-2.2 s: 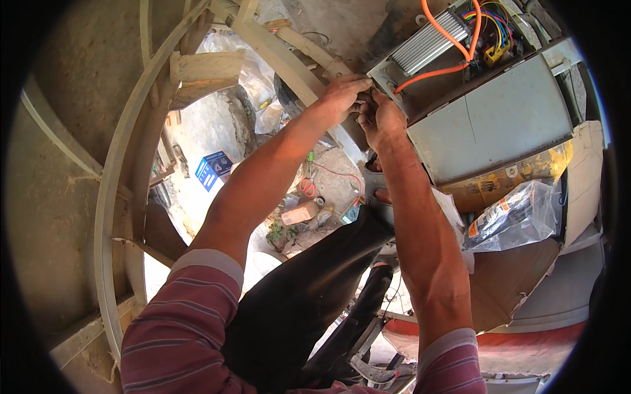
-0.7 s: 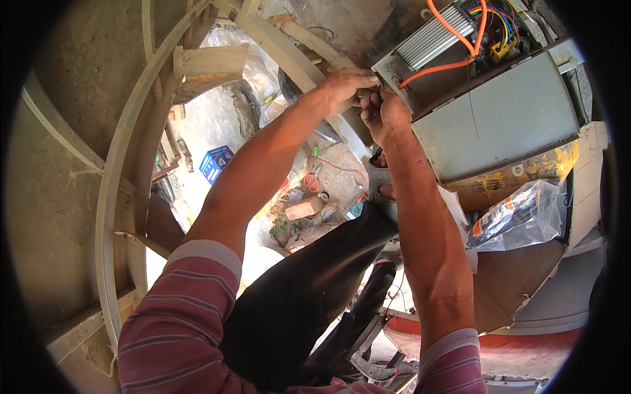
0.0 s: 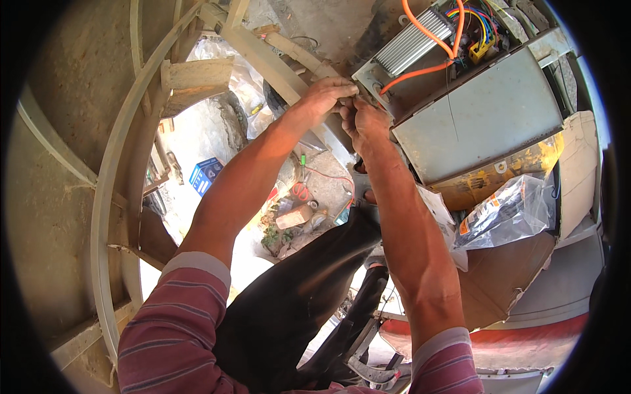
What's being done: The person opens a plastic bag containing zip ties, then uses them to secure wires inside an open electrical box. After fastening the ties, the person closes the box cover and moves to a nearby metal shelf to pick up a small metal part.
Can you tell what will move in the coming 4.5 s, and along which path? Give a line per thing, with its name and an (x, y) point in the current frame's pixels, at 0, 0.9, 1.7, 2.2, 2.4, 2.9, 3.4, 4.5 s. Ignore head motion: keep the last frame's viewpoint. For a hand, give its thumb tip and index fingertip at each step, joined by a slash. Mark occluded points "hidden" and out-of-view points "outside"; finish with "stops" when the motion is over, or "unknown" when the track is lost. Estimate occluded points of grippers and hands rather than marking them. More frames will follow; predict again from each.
orange cable: (453, 58) (453, 58) (453, 58) (453, 58) (454, 60) (455, 59) (466, 55) (465, 55)
left hand: (355, 87)/(357, 90) (359, 90)/(360, 96) (363, 89)/(365, 92) (368, 89)/(369, 92) (369, 89)/(369, 92) (369, 89)/(370, 95) (370, 102)/(365, 101) (374, 111)/(373, 106)
right hand: (355, 100)/(350, 99) (356, 100)/(348, 103) (353, 103)/(346, 106) (405, 95)/(406, 91) (409, 94)/(407, 83) (418, 88)/(420, 82) (417, 75)/(427, 71) (414, 76)/(422, 71)

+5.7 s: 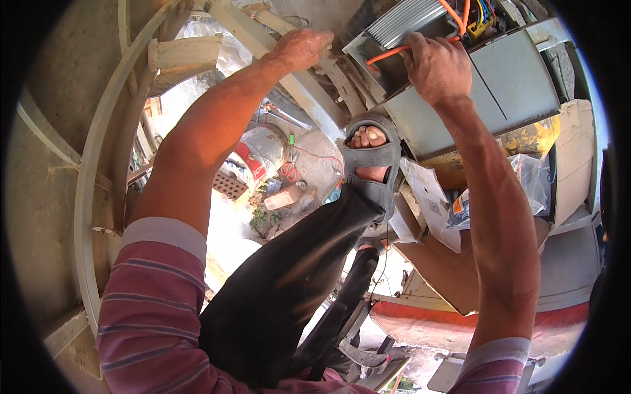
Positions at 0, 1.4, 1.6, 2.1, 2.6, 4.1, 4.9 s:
orange cable: (461, 33) (462, 32) (462, 32) (460, 33) (459, 32) (475, 36) (471, 44)
left hand: (322, 50)/(322, 47) (358, 66)/(354, 64) (358, 67)/(351, 65) (351, 73)/(345, 69) (355, 78)/(358, 74) (343, 80)/(345, 74) outside
right hand: (408, 52)/(415, 45) (410, 51)/(418, 50) (408, 51)/(417, 49) (406, 52)/(412, 48) (405, 52)/(411, 49) (463, 190)/(464, 178) (553, 289)/(558, 285)

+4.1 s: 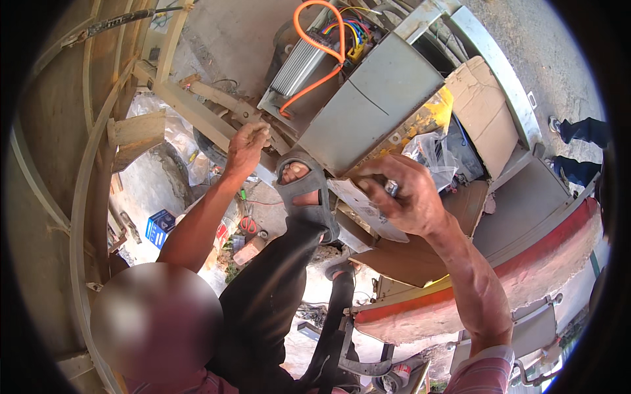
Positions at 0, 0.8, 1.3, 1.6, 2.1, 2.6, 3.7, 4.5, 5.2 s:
clear plastic bag of zip ties: (430, 160) (430, 160) (430, 160) (430, 160) (430, 160) (430, 160) (432, 181) (429, 194) (429, 194)
gray metal box cover: (371, 103) (371, 103) (371, 103) (371, 103) (371, 103) (371, 103) (371, 103) (375, 91) (326, 62)
left hand: (265, 131)/(267, 125) (311, 25)/(308, 17) (324, 30)/(326, 23) (333, 26)/(329, 19) (317, 43)/(325, 26) (322, 45)/(328, 37) (416, 193)/(412, 170) (390, 137)/(401, 116) (283, 67)/(273, 48)
right hand: (368, 184)/(366, 174) (517, 230)/(520, 225) (514, 231)/(517, 226) (514, 230)/(516, 226) (514, 231)/(515, 228) (514, 234)/(515, 233) (515, 227)/(515, 226) stops

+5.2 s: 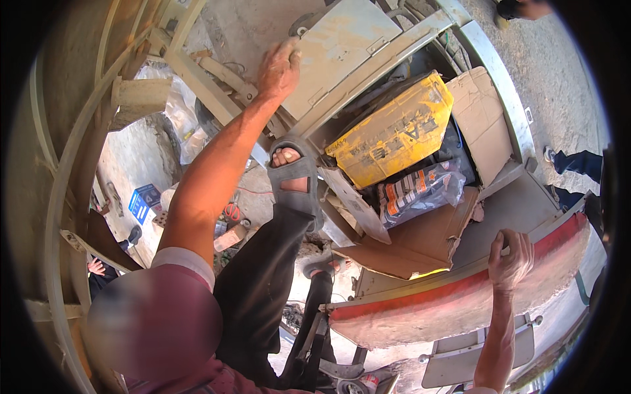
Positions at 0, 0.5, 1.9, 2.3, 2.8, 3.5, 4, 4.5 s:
left hand: (296, 52)/(290, 33) (306, 49)/(299, 31) (311, 24)/(311, 36) (316, 25)/(312, 34) (317, 26)/(313, 35) (315, 25)/(307, 35) (303, 21)/(298, 33) (332, 113)/(332, 100)

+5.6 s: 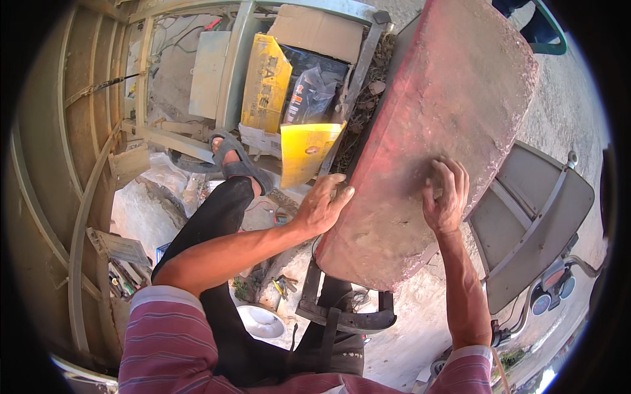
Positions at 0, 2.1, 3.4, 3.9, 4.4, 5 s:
left hand: (350, 190)/(341, 178) (274, 328)/(273, 321) (295, 367)/(300, 366) (279, 353)/(285, 351) (215, 334)/(217, 332) (167, 329)/(170, 329)
right hand: (433, 181)/(437, 162) (426, 175)/(436, 156) (355, 276)/(365, 276) (268, 277)/(273, 280) (192, 284)/(194, 286) (94, 267)/(96, 265)

